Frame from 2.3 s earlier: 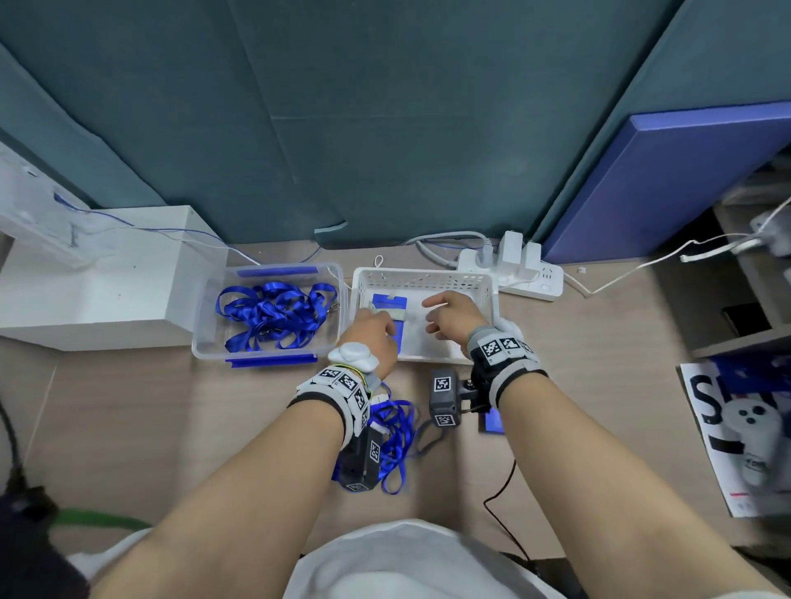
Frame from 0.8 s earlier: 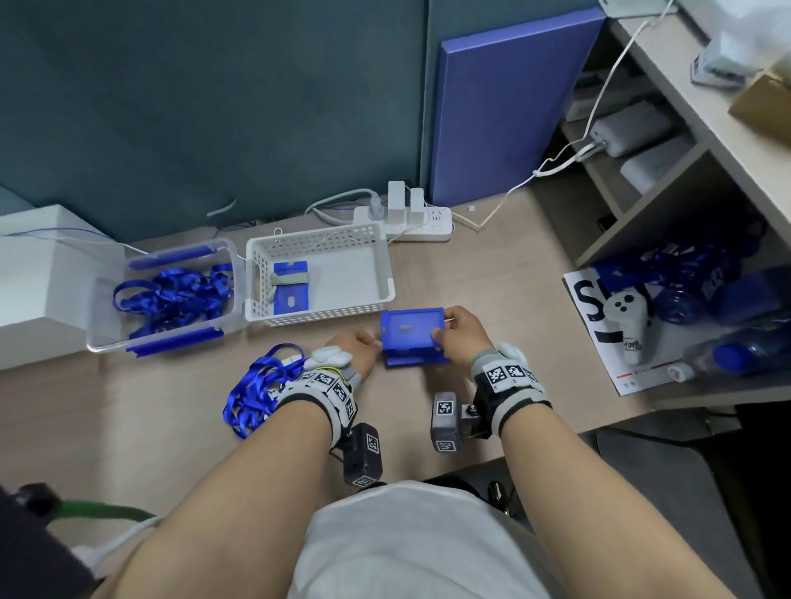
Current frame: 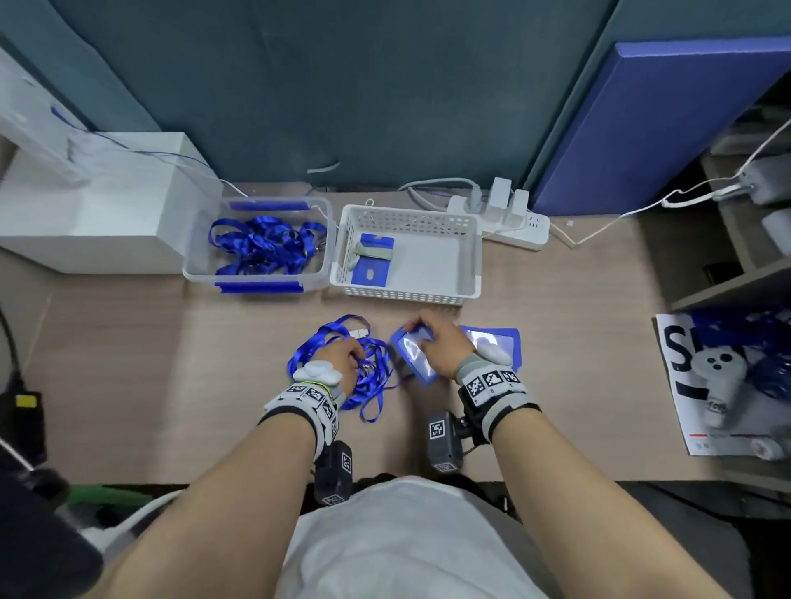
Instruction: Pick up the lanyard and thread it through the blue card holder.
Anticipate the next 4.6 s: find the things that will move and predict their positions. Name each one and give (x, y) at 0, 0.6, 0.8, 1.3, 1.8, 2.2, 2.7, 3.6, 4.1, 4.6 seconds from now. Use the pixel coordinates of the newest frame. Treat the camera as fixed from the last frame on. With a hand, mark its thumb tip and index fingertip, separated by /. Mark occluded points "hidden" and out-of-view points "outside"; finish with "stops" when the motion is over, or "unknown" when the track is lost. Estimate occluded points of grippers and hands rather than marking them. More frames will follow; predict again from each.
blue card holder: (414, 353) (403, 352) (401, 349) (382, 320) (372, 331) (371, 329) (372, 326) (373, 331) (374, 331) (382, 331)
blue lanyard: (346, 362) (355, 361) (356, 360) (335, 362) (332, 372) (336, 374) (337, 374) (339, 375) (342, 374) (334, 375)
left hand: (344, 369)/(364, 360) (348, 344)/(350, 331) (353, 343)/(352, 336) (356, 306)/(348, 315) (344, 304)/(344, 322) (351, 309)/(355, 319) (356, 313)/(361, 317) stops
right hand: (428, 346)/(405, 336) (416, 348)/(393, 343) (420, 347)/(391, 339) (394, 314)/(359, 301) (353, 324)/(361, 321) (361, 326)/(365, 324) (366, 326)/(370, 321) (365, 331)/(371, 326) (368, 330)/(372, 326) (374, 321)/(380, 302)

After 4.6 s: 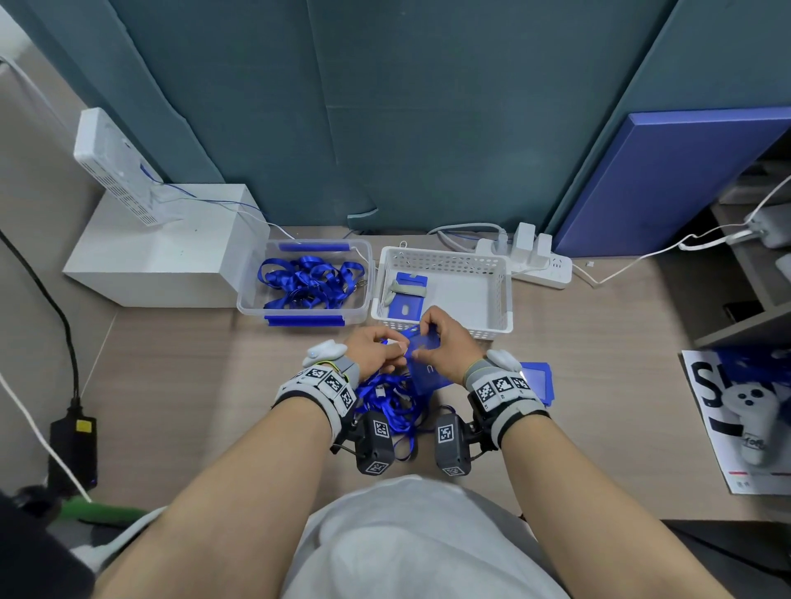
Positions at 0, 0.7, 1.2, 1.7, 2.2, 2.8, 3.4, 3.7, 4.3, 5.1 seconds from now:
blue card holder: (425, 361) (420, 364) (420, 365) (422, 369) (424, 372) (417, 376) (425, 342) (411, 320) (419, 287) (420, 320)
blue lanyard: (391, 399) (393, 401) (393, 403) (391, 404) (389, 408) (389, 409) (393, 394) (393, 384) (390, 378) (384, 377)
left hand: (401, 348)/(405, 347) (398, 342)/(402, 341) (397, 344)/(404, 347) (399, 351)/(402, 351) (409, 357)/(405, 356) (394, 361)/(397, 356) (392, 341)/(399, 321) (394, 326)/(402, 310) (397, 302)/(400, 323) (378, 303)/(394, 306)
right hand: (416, 352)/(422, 334) (419, 357)/(412, 353) (419, 357)/(413, 354) (419, 360)/(413, 356) (419, 364)/(418, 357) (416, 368)/(417, 365) (424, 335)/(425, 333) (421, 312)/(408, 304) (440, 297)/(437, 276) (440, 311)/(423, 303)

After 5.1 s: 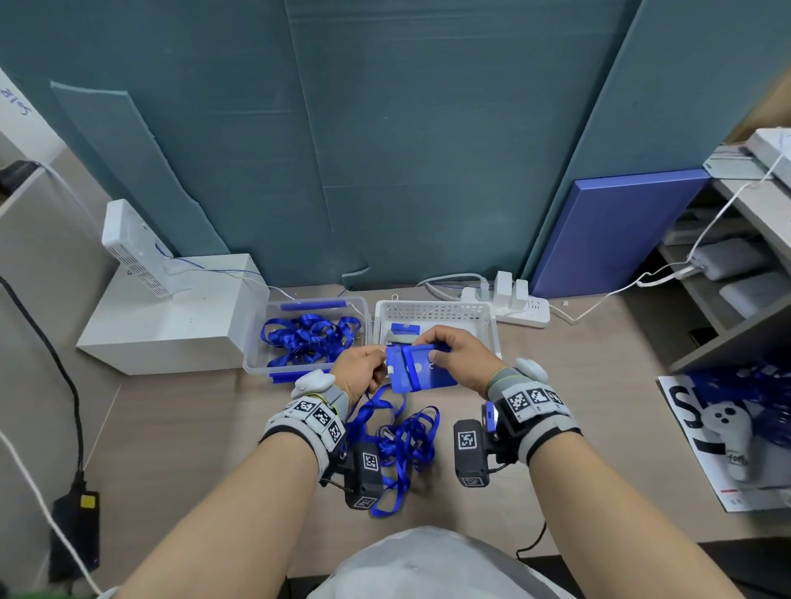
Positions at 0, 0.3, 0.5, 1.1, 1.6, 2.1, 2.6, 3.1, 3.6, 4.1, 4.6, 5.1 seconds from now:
blue card holder: (419, 367) (420, 348) (424, 343) (413, 387) (413, 371) (422, 354) (416, 374) (409, 370) (408, 369) (402, 367) (397, 352) (407, 366)
blue lanyard: (389, 424) (391, 408) (389, 404) (395, 395) (406, 375) (416, 356) (413, 365) (407, 360) (410, 359) (403, 364) (396, 355) (410, 366)
left hand: (379, 354)/(394, 356) (393, 376)/(404, 371) (409, 383)/(416, 384) (398, 353)/(409, 356) (390, 382)/(402, 368) (400, 377)/(394, 397) (406, 362)/(403, 353) (407, 367)/(400, 349) (399, 365)/(401, 362) (396, 369)/(396, 378) (385, 362)/(397, 359) (396, 371)/(400, 369)
right hand: (435, 357)/(420, 351) (442, 346)/(429, 339) (446, 344)/(436, 340) (435, 370)/(404, 366) (425, 367)/(423, 367) (439, 356)/(447, 358) (423, 375)/(419, 354) (410, 376)/(413, 361) (410, 374)/(409, 355) (416, 372)/(411, 369) (427, 367)/(427, 369) (433, 369)/(434, 370)

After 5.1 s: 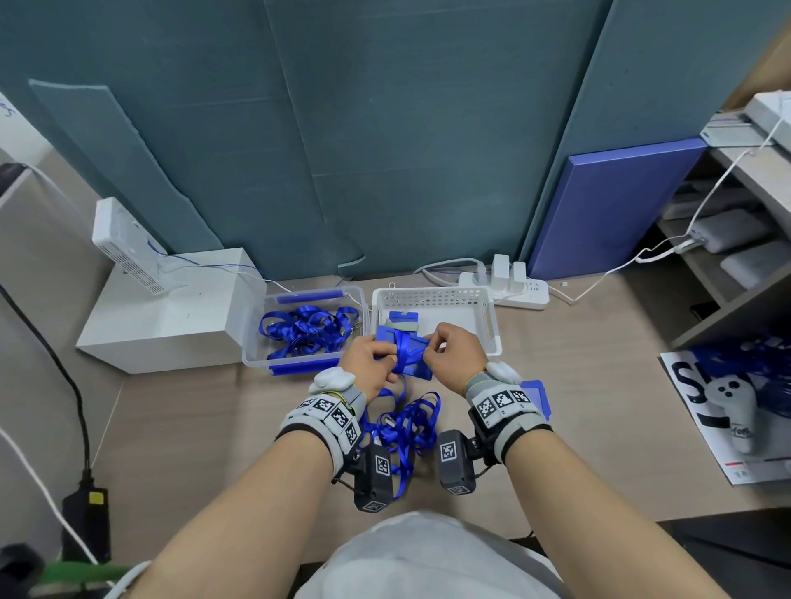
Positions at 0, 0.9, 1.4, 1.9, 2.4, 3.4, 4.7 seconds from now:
blue card holder: (404, 352) (418, 361) (429, 361) (430, 340) (438, 330) (428, 338) (429, 335)
blue lanyard: (407, 352) (424, 361) (433, 361) (430, 339) (438, 328) (428, 335) (429, 338)
left hand: (393, 357)/(397, 355) (401, 362)/(399, 340) (411, 356)/(413, 334) (407, 323)/(411, 308) (398, 341)/(414, 313) (400, 347)/(416, 318) (415, 430)/(428, 429)
right hand: (430, 354)/(432, 355) (453, 346)/(450, 350) (460, 345)/(459, 349) (436, 322)/(431, 319) (450, 318)/(447, 316) (447, 337)/(441, 324) (439, 426)/(446, 435)

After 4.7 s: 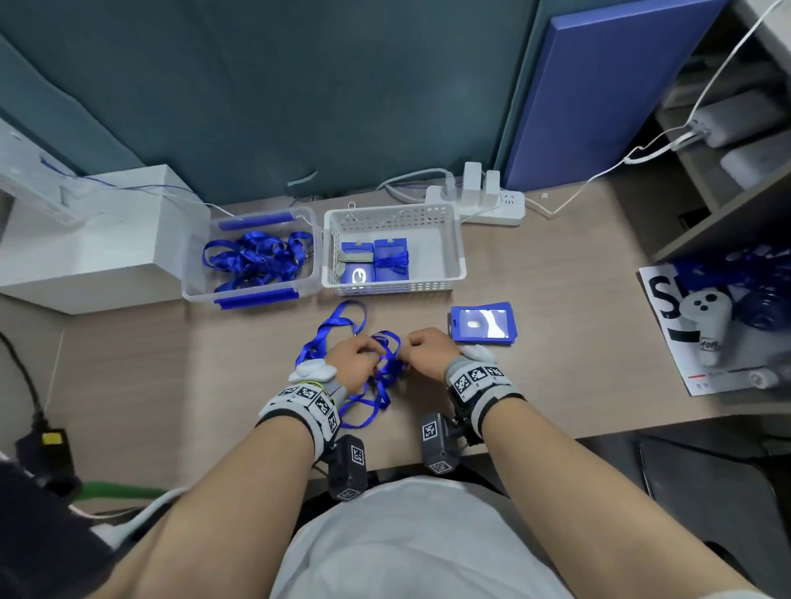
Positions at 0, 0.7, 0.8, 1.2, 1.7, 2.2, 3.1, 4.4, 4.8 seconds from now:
blue card holder: (482, 324) (482, 324) (482, 324) (482, 324) (482, 324) (482, 324) (470, 321) (433, 317) (427, 319)
blue lanyard: (368, 362) (362, 357) (363, 358) (363, 360) (365, 371) (361, 367) (405, 350) (399, 360) (397, 363)
left hand: (372, 359)/(385, 358) (353, 362)/(367, 348) (352, 363)/(364, 349) (354, 355)/(353, 351) (355, 332)/(358, 321) (328, 329)/(328, 311) (401, 314)/(414, 313) (406, 324)/(402, 324) (396, 324)/(396, 323)
right hand: (397, 353)/(406, 363) (378, 374)/(374, 360) (376, 374)/(378, 362) (385, 358)/(380, 357) (350, 331)/(361, 323) (369, 324)/(371, 319) (470, 333)/(472, 301) (431, 340)/(428, 301) (425, 344)/(422, 303)

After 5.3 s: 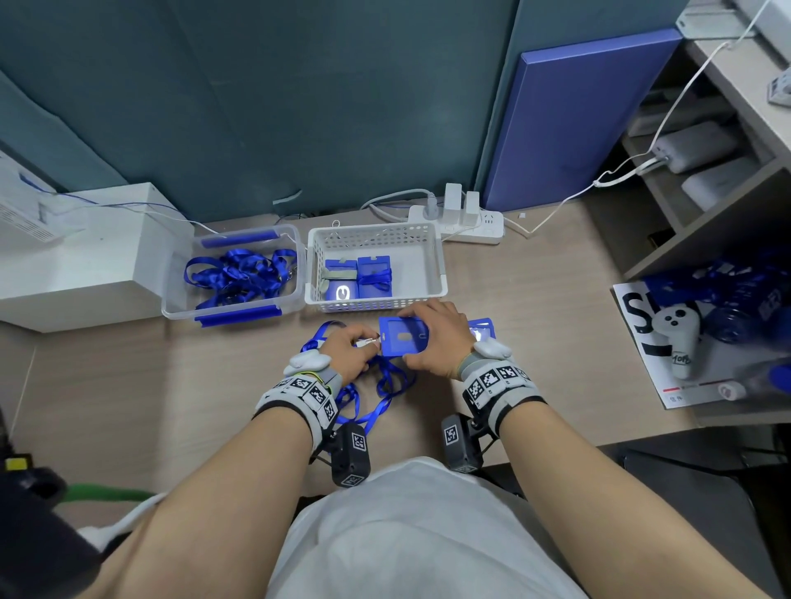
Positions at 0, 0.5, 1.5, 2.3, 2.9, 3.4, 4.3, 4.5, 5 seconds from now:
blue card holder: (407, 336) (408, 340) (405, 344) (402, 342) (400, 331) (390, 304) (335, 263) (329, 280) (315, 311)
blue lanyard: (379, 380) (380, 382) (380, 384) (378, 386) (376, 382) (376, 368) (336, 364) (322, 366) (314, 371)
left hand: (378, 341)/(378, 341) (382, 351)/(385, 341) (376, 346)/(375, 336) (374, 351)/(373, 341) (365, 348)/(366, 337) (366, 328)/(367, 310) (334, 289)/(347, 301) (322, 282)/(335, 298) (290, 271)/(310, 279)
right hand: (404, 360)/(403, 319) (407, 364)/(404, 324) (404, 365)/(402, 324) (404, 366)/(397, 324) (408, 343)/(406, 305) (409, 305)/(407, 283) (366, 271)/(372, 246) (369, 284)/(359, 256) (350, 307)/(331, 277)

